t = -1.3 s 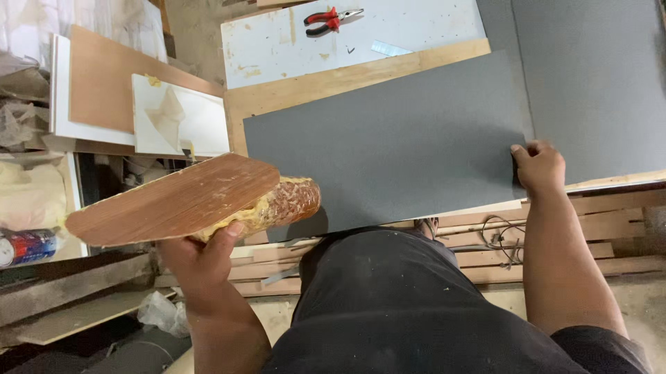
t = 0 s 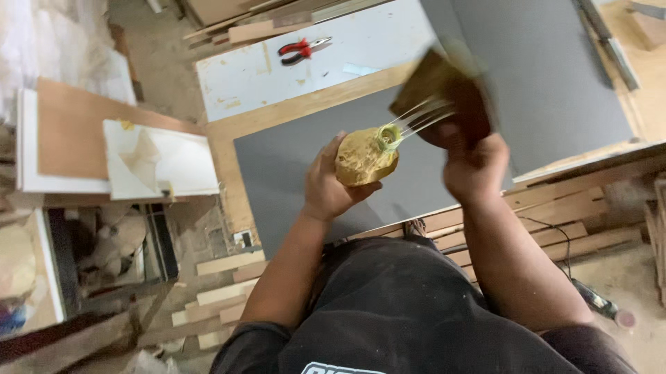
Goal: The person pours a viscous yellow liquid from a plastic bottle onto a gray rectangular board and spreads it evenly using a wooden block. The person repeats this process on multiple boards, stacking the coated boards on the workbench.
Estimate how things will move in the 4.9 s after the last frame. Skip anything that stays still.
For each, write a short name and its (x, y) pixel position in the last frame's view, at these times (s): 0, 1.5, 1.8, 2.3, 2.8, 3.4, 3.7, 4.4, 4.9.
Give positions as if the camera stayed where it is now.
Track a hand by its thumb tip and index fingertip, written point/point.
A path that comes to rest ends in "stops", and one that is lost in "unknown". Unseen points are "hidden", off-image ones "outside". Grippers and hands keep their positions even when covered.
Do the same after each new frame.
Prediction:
plastic bottle of yellow glue: (364, 158) (538, 63) (534, 58) (481, 83) (320, 173) (339, 180) (304, 96) (243, 3) (253, 30)
flat brown wooden spreader: (445, 96) (560, 234) (556, 228) (534, 221) (476, 188) (374, 167) (404, 161) (436, 176) (446, 180)
left hand: (381, 187)/(339, 134) (439, 115)/(439, 70) (445, 106)/(447, 60) (385, 128)/(381, 93) (292, 193)/(281, 158) (315, 201)/(290, 151) (292, 148)/(251, 87) (255, 26)/(201, 8) (262, 52)/(207, 46)
right hand: (451, 127)/(453, 126) (577, 255)/(574, 240) (575, 249)/(570, 233) (554, 236)/(550, 224) (491, 199)/(486, 193) (397, 192)/(387, 179) (418, 188)/(416, 177) (448, 198)/(445, 188) (466, 211)/(454, 192)

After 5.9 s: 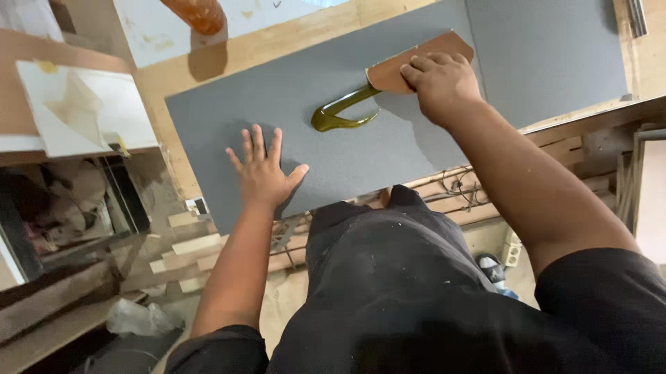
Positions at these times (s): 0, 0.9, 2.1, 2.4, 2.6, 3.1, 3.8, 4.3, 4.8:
flat brown wooden spreader: (418, 62) (445, 169) (445, 21) (448, 32) (449, 56) (476, 158) (394, 49) (410, 76) (431, 179)
right hand: (425, 93)/(404, 73) (471, 186)/(441, 176) (437, 48)/(427, 29) (452, 66)/(440, 55) (474, 74)/(454, 77) (491, 173)/(480, 168) (413, 68)/(384, 66) (430, 96)/(412, 98) (442, 196)/(423, 187)

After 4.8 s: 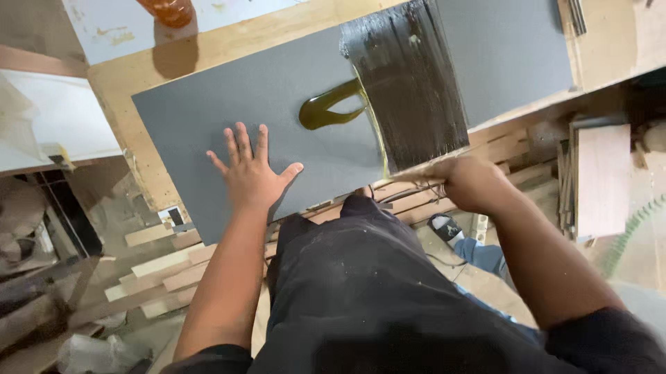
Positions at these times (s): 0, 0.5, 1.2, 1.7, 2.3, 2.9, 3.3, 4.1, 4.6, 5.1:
flat brown wooden spreader: (432, 169) (353, 52) (386, 130) (348, 138) (310, 51) (341, 117) (369, 191) (366, 180) (363, 169) (358, 157)
left hand: (299, 171)/(263, 132) (303, 172)/(264, 132) (297, 172)/(263, 134) (299, 172)/(263, 133) (300, 172)/(264, 133) (293, 167)/(262, 132) (291, 163)/(263, 132) (286, 161)/(262, 130) (276, 163)/(258, 132) (226, 172)/(175, 149)
right hand: (445, 184)/(423, 178) (350, 82)/(335, 66) (388, 154)/(379, 148) (364, 151)/(343, 141) (318, 87)/(294, 61) (343, 141)/(339, 135) (367, 214)/(356, 204) (399, 213)/(367, 183) (396, 205)/(365, 172) (396, 193)/(364, 164)

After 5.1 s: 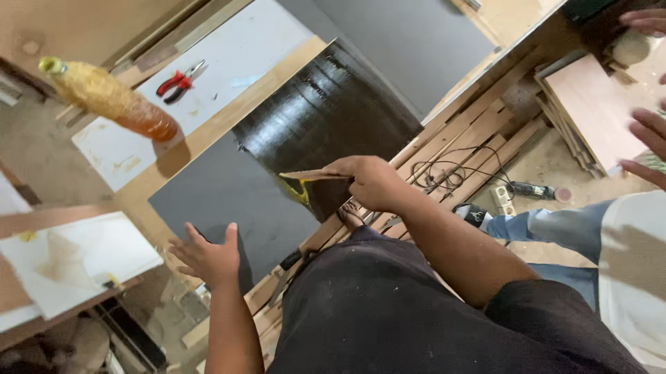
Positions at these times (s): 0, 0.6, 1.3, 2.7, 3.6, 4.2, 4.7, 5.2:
flat brown wooden spreader: (317, 175) (300, 177) (292, 177) (297, 180) (296, 179) (299, 181) (302, 184) (282, 186)
left hand: (233, 234)/(188, 231) (230, 229)/(177, 241) (236, 225)/(184, 239) (235, 224)/(184, 238) (235, 222)/(186, 236) (234, 223)/(186, 237) (234, 224)/(184, 237) (237, 217)/(179, 226)
right hand: (359, 190)/(326, 179) (341, 185)/(305, 179) (335, 182)/(299, 180) (338, 186)/(304, 181) (335, 186)/(305, 181) (335, 188)/(306, 182) (341, 191)/(305, 180) (287, 213)/(270, 191)

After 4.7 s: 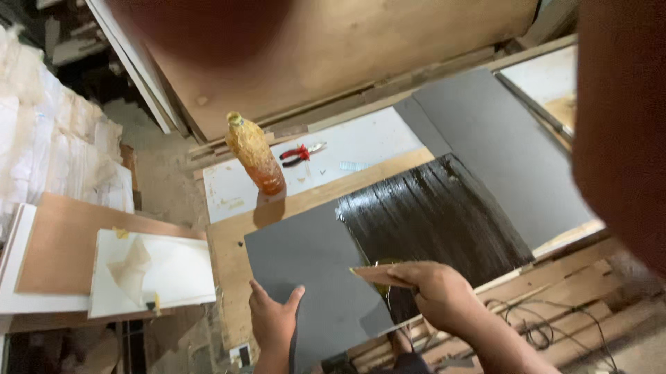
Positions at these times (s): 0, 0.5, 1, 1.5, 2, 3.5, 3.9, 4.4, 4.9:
flat brown wooden spreader: (387, 275) (387, 273) (390, 273) (387, 274) (386, 275) (386, 273) (391, 257) (398, 267) (382, 306)
gray rectangular board: (383, 255) (383, 255) (383, 255) (383, 255) (383, 255) (383, 255) (383, 255) (383, 255) (368, 248)
right hand: (429, 299)/(391, 273) (387, 303)/(370, 272) (427, 296)/(393, 273) (426, 296)/(392, 274) (425, 300)/(389, 286) (421, 291)/(392, 276) (391, 284)/(379, 270) (398, 290)/(387, 282) (414, 323)/(382, 315)

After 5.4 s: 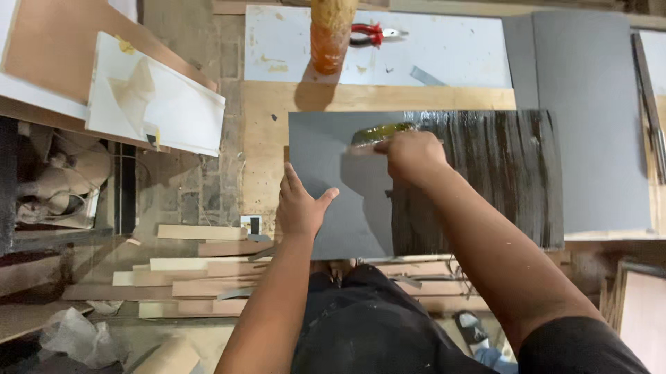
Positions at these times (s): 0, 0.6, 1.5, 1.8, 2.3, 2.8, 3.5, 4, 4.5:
flat brown wooden spreader: (387, 141) (405, 127) (463, 158) (465, 136) (388, 136) (284, 136) (421, 194) (357, 183) (267, 190)
gray rectangular board: (425, 182) (423, 180) (420, 184) (421, 184) (414, 180) (409, 178) (414, 184) stops
left hand: (336, 194)/(286, 170) (337, 194)/(287, 170) (330, 196)/(287, 170) (329, 195)/(285, 169) (316, 210)/(287, 182) (316, 224)/(296, 202) (309, 222)/(290, 204) (306, 239)/(290, 222) (302, 258)/(295, 254)
right hand: (397, 161)/(387, 153) (400, 153)/(391, 138) (475, 184)/(461, 162) (493, 170)/(481, 147) (388, 133)/(400, 133) (280, 125)/(293, 124) (440, 222)/(430, 204) (357, 200)/(360, 179) (272, 201)/(282, 184)

